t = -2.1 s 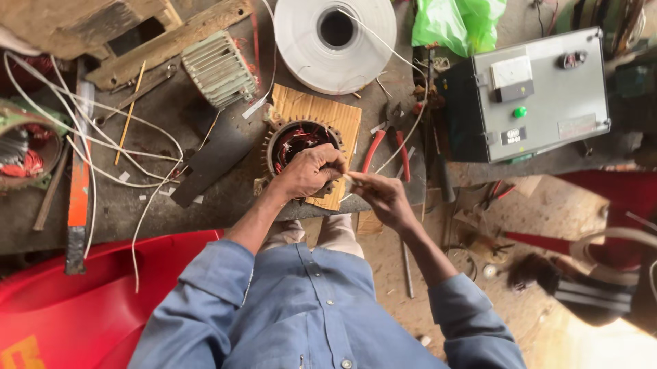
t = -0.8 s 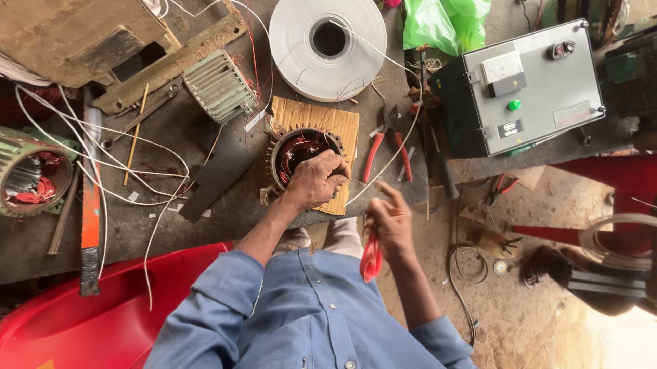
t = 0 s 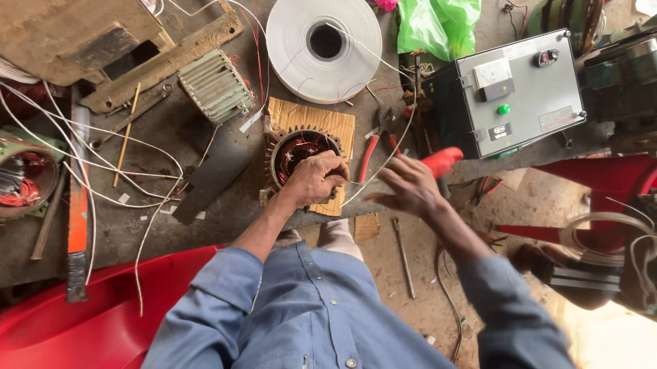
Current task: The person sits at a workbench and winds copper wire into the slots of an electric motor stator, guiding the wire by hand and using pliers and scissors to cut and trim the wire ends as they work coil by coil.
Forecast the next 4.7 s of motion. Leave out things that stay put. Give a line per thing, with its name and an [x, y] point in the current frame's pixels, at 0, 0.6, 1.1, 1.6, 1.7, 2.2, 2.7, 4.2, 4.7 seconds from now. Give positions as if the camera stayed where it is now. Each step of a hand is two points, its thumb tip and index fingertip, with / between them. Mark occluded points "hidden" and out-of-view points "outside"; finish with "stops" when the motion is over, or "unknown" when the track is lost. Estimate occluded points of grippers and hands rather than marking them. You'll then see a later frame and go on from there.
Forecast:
red-handled scissors: [423, 169] [393, 195] [375, 177] [397, 185] [411, 175] [400, 134] [384, 227] [408, 174] [421, 152]
thin copper wire ends: [353, 182] [353, 180] [345, 163] [355, 183] [354, 182] [347, 175] [348, 177] [354, 178] [354, 182]
right hand: [369, 195]/[380, 178] [364, 180]/[369, 180] [352, 158]/[362, 161] [356, 190]/[373, 188] [361, 194]/[381, 183] [350, 187]/[368, 164] [355, 203]/[354, 176] [353, 194]/[368, 177] [361, 190]/[370, 181]

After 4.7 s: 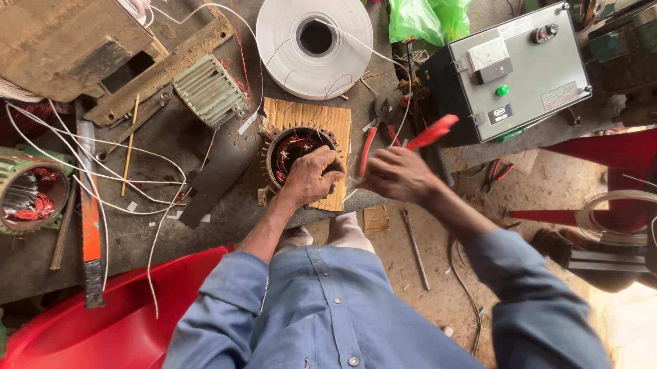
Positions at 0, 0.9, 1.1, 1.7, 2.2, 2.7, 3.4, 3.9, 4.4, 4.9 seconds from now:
red-handled scissors: [415, 142] [386, 219] [374, 210] [403, 158] [433, 157] [361, 223] [341, 231] [373, 188] [416, 149] [397, 205]
right hand: [358, 185]/[365, 175] [360, 179]/[370, 189] [353, 179]/[357, 177] [352, 182]/[368, 175] [378, 197]/[382, 179] [358, 190]/[359, 173] [353, 185]/[349, 177] [343, 174]/[345, 170] [364, 181]/[374, 174] [360, 190]/[359, 183]

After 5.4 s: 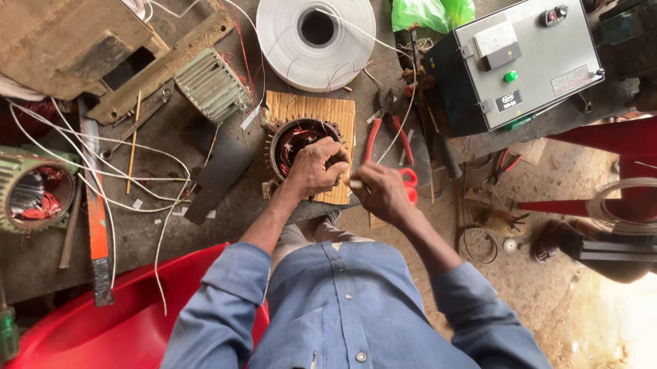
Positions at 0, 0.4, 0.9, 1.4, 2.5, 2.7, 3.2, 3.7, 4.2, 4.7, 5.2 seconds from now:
red-handled scissors: [393, 184] [393, 223] [373, 210] [383, 181] [399, 119] [430, 169] [388, 214] [385, 201] [402, 135] [393, 201] [398, 188]
right hand: [350, 183]/[357, 181] [383, 177]/[383, 188] [353, 175]/[353, 156] [351, 168]/[353, 158] [352, 171]/[369, 157] [384, 171]/[382, 160] [387, 183]/[386, 168] [383, 164]/[379, 154] [360, 169]/[367, 157] [364, 157]/[364, 161] [366, 161]/[381, 174]

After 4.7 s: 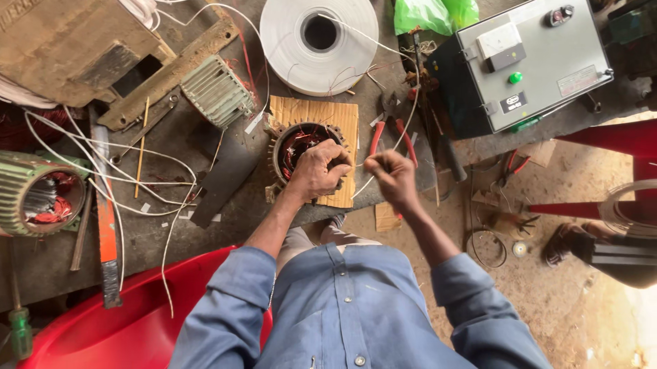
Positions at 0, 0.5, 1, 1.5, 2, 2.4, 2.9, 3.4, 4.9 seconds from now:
red-handled scissors: [396, 205] [402, 192] [408, 179] [414, 162] [394, 181] [385, 203] [402, 227] [387, 228] [389, 158]
thin copper wire ends: [358, 165] [360, 167] [361, 169] [360, 167] [357, 165] [362, 166] [360, 168] [359, 168] [356, 180]
right hand: [367, 162]/[367, 165] [369, 165]/[385, 179] [372, 166]/[377, 173] [387, 148]/[394, 155] [359, 166]/[363, 153] [365, 171]/[366, 164] [378, 189]/[374, 168] [381, 189]/[384, 169] [356, 183]/[362, 184]

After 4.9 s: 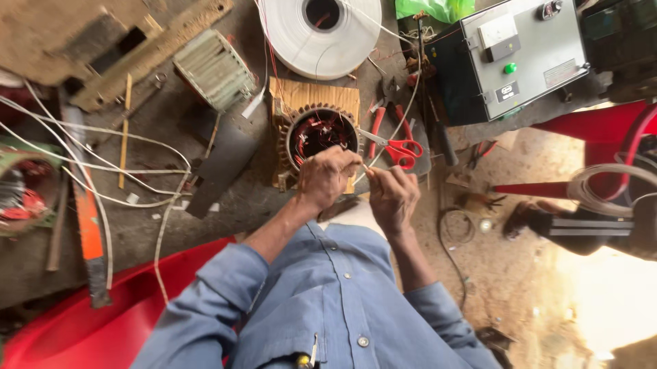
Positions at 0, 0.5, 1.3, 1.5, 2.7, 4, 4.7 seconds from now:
thin copper wire ends: [365, 167] [371, 151] [369, 152] [369, 152] [365, 155] [363, 158] [370, 160]
left hand: [358, 167]/[357, 161] [361, 155]/[364, 149] [361, 155]/[360, 150] stops
right hand: [366, 170]/[371, 171] [375, 160]/[381, 157] [376, 154]/[378, 154] [374, 148]/[377, 149] [366, 162]/[371, 155] [363, 150]/[360, 153] [371, 165]/[379, 155]

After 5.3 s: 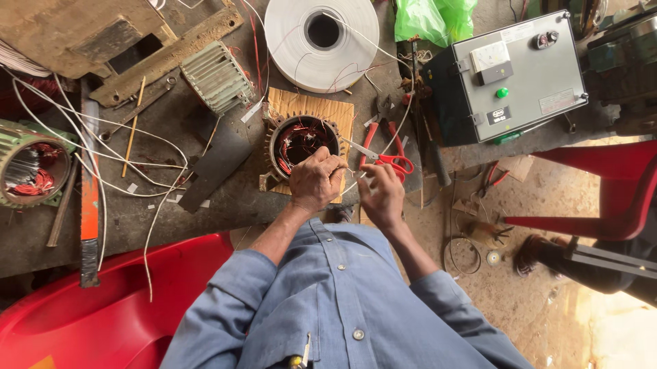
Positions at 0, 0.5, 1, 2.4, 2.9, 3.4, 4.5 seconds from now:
red-handled scissors: [381, 159] [381, 159] [379, 158] [357, 114] stops
red-handled pliers: [383, 126] [383, 126] [383, 126] [426, 122] [432, 183] [508, 187] [377, 209]
right hand: [358, 179]/[363, 168] [361, 166]/[353, 174] [380, 180]/[385, 150] [426, 129]/[433, 134] [446, 191]/[441, 203] [470, 220]/[471, 205] [386, 245]/[381, 208]

